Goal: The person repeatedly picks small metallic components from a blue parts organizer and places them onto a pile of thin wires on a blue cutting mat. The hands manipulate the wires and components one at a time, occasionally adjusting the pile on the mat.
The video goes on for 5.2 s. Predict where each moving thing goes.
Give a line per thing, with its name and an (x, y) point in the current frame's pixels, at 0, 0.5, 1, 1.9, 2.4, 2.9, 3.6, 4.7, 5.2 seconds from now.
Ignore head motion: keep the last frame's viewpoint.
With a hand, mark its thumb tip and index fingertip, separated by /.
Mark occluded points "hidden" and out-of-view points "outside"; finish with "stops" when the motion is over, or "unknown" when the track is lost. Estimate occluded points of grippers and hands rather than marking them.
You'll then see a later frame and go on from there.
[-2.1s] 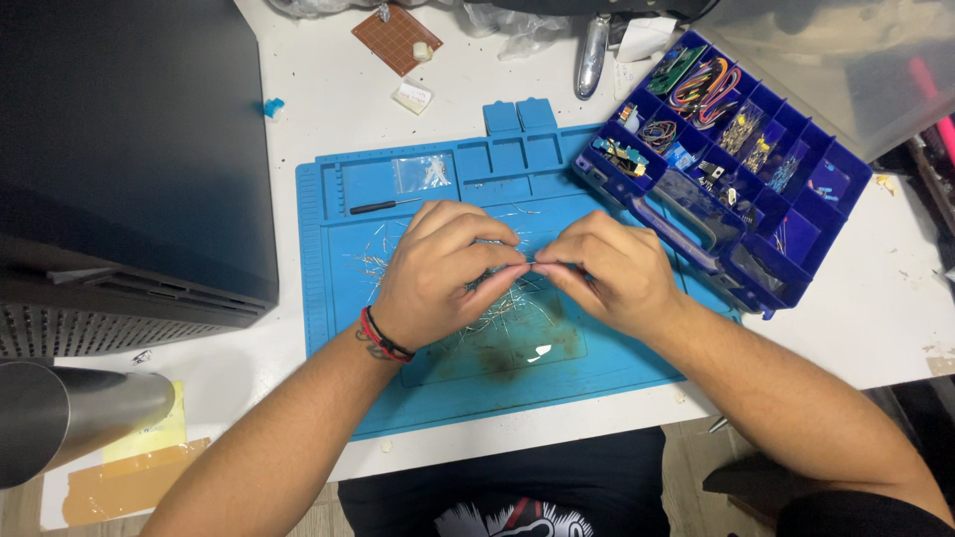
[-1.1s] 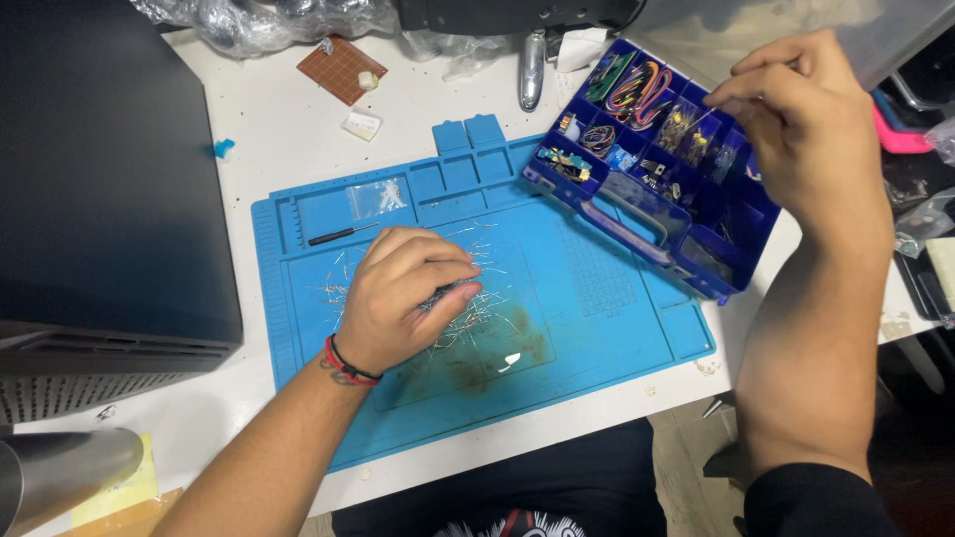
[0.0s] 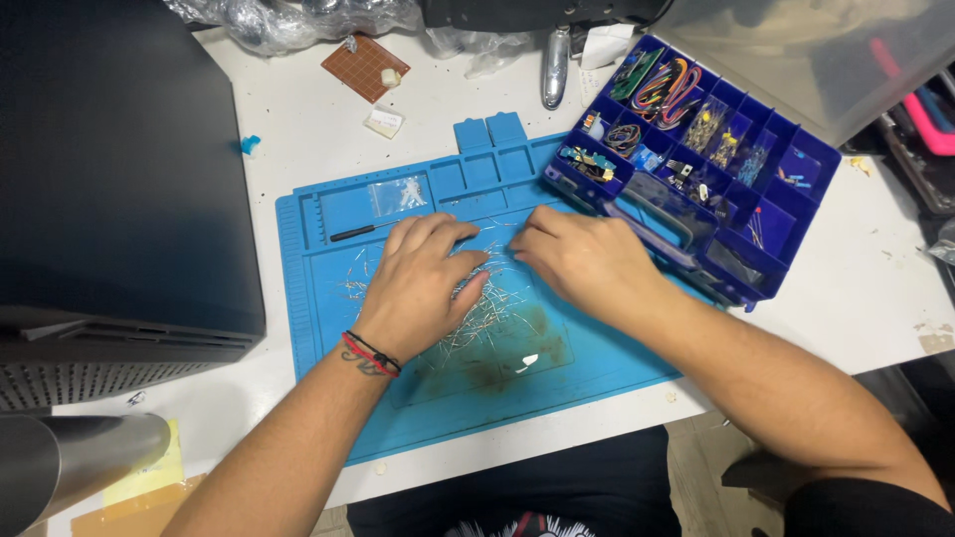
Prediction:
small resistor with wire leads: hidden hidden hidden hidden (498, 263) (501, 270) (504, 275) (506, 278) (533, 254)
left hand: (480, 274)/(480, 260) (482, 276)/(482, 270) (480, 269)/(480, 258) (478, 266)/(478, 254) (487, 265)/(487, 264) (495, 268)/(498, 269) (494, 275)/(495, 278) (495, 275)/(495, 278) (478, 266)/(479, 269)
right hand: (523, 246)/(534, 251) (525, 243)/(526, 249) (524, 241)/(525, 246) (505, 251)/(515, 251) (502, 268)/(510, 265) (507, 259)/(502, 265) (511, 269)/(514, 269) (515, 274)/(517, 275) (557, 236)/(551, 244)

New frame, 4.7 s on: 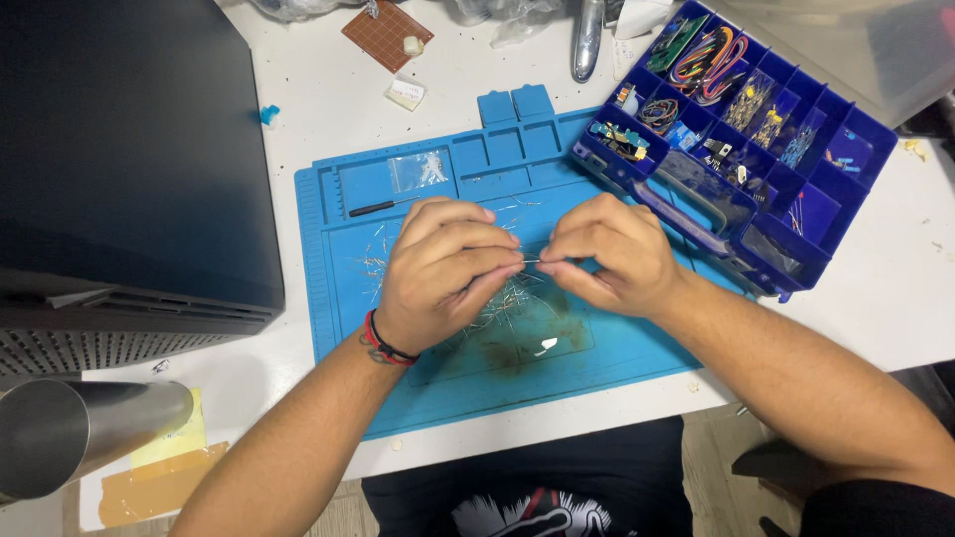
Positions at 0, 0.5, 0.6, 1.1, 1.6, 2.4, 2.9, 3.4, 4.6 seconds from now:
small resistor with wire leads: (531, 261) (560, 237) (626, 178) hidden hidden hidden hidden hidden hidden
left hand: (520, 258)/(520, 261) (503, 248)/(503, 251) (500, 241)/(497, 246) (509, 243)/(505, 249) (486, 231)/(490, 242) (501, 236)/(499, 229) (512, 249)/(514, 234) (512, 250)/(508, 254) (509, 250)/(514, 252)
right hand: (540, 258)/(542, 258) (587, 219)/(579, 227) (669, 159)/(657, 169) (793, 82)/(788, 50) (590, 195)/(593, 180) (537, 204)/(550, 214) (524, 251)/(533, 247) (529, 247)/(532, 252) (531, 243)/(531, 242)

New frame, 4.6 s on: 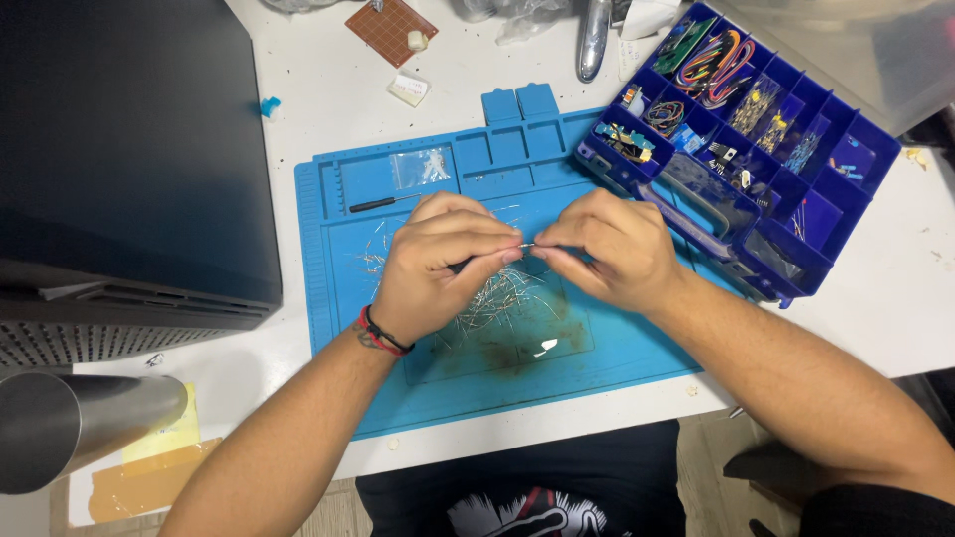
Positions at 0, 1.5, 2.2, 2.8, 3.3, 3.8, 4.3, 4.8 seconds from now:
small resistor with wire leads: (527, 246) (529, 254) (563, 233) hidden hidden hidden hidden hidden
left hand: (514, 250)/(520, 252) (521, 260)/(526, 259) (505, 238)/(510, 224) (496, 231)/(503, 233) (489, 226)/(497, 230) (458, 234)/(496, 214) (502, 261)/(509, 239) (506, 244)/(511, 239)
right hand: (536, 243)/(536, 242) (535, 249)/(536, 250) (568, 237)/(575, 229) (778, 96)/(775, 94) (765, 87)/(785, 44) (519, 270)/(522, 250) (521, 251)/(534, 246) (532, 243)/(537, 239)

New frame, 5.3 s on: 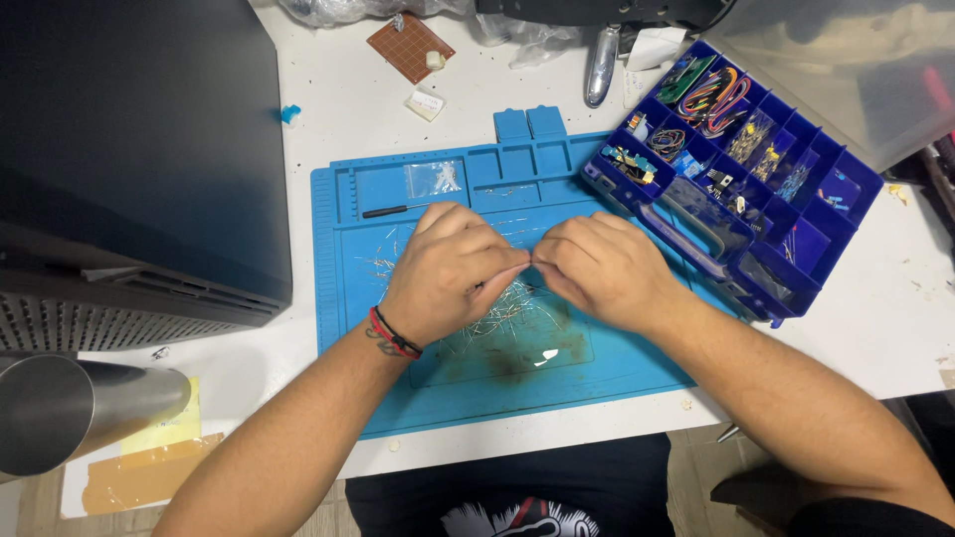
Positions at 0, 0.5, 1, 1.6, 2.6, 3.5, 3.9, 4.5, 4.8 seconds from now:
left hand: (523, 261)/(526, 263) (524, 263)/(531, 263) (511, 244)/(519, 244) (530, 271)/(530, 260) (532, 267)/(537, 263) (520, 253)/(522, 256) (527, 261)/(530, 263) stops
right hand: (535, 258)/(540, 256) (540, 260)/(544, 260) (571, 247)/(575, 248) (529, 270)/(535, 250) (538, 263)/(544, 264) (556, 258)/(566, 256) (545, 263)/(550, 261) (542, 259)/(544, 254) (542, 261)/(541, 257)

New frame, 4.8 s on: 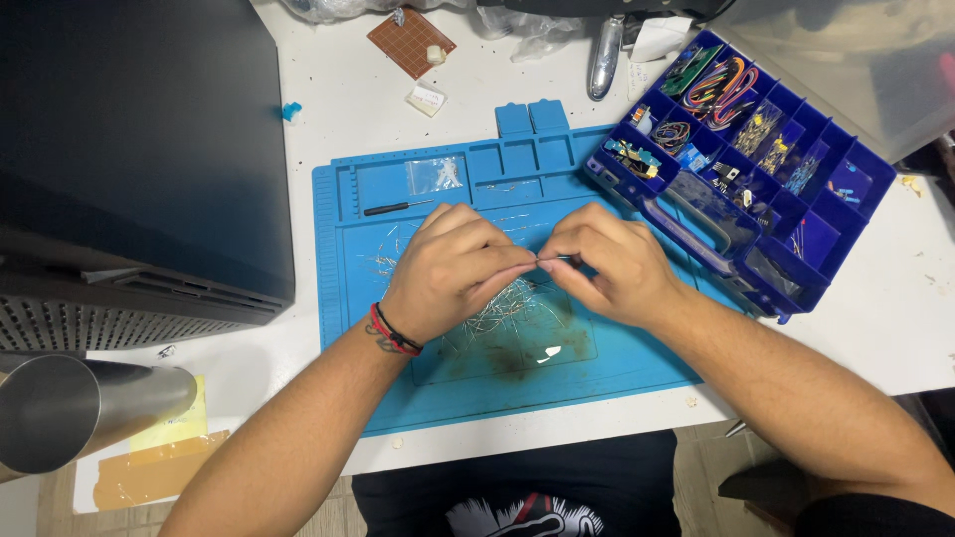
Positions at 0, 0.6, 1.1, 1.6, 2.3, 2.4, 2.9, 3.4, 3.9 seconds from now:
left hand: (528, 261)/(533, 260) (523, 260)/(517, 242) (523, 255)/(516, 246) (447, 217)/(489, 194) (490, 240)/(508, 219) (503, 245)/(513, 224) (499, 233)/(502, 231) (512, 251)/(520, 219) (509, 236)/(514, 235)
right hand: (543, 259)/(542, 255) (724, 170)/(688, 167) (815, 100)/(819, 53) (521, 273)/(517, 237) (519, 237)/(514, 233) (520, 233)/(516, 231) (517, 241)/(526, 224) (523, 236)/(538, 224) (524, 235)/(533, 228)

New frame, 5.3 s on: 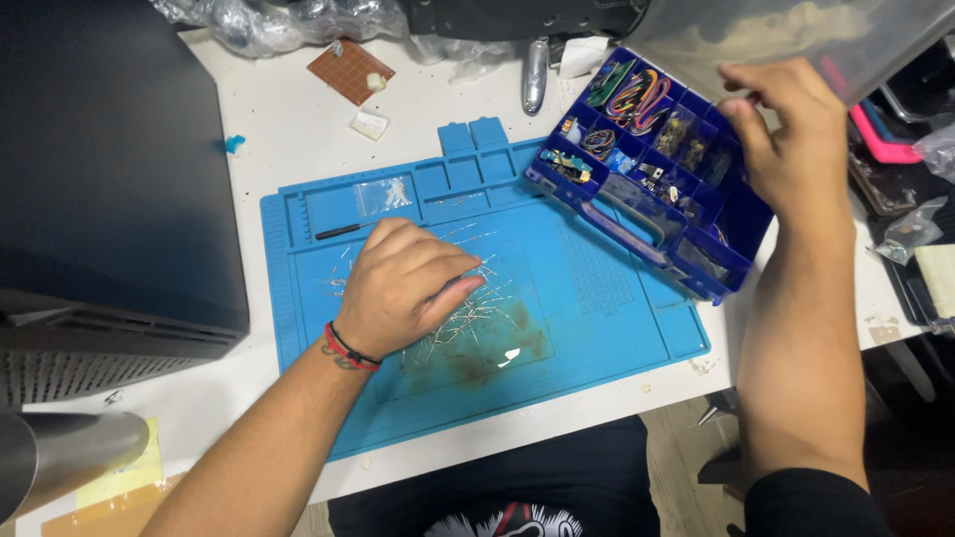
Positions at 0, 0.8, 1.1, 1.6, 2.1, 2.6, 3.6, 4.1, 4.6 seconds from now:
left hand: (482, 282)/(474, 274) (484, 299)/(473, 296) (485, 299)/(472, 297) (486, 303)/(470, 299) (487, 305)/(471, 299) (486, 303)/(471, 290) (461, 277)/(457, 277) (471, 284)/(470, 268) (473, 267)/(469, 266)
right hand: (720, 105)/(724, 73) (858, 140)/(900, 153) (846, 130)/(912, 128) (834, 135)/(911, 130) (854, 132)/(869, 195) (913, 111)/(849, 145) (494, 279)/(500, 272) (500, 273)/(507, 264) (493, 273)/(491, 254)

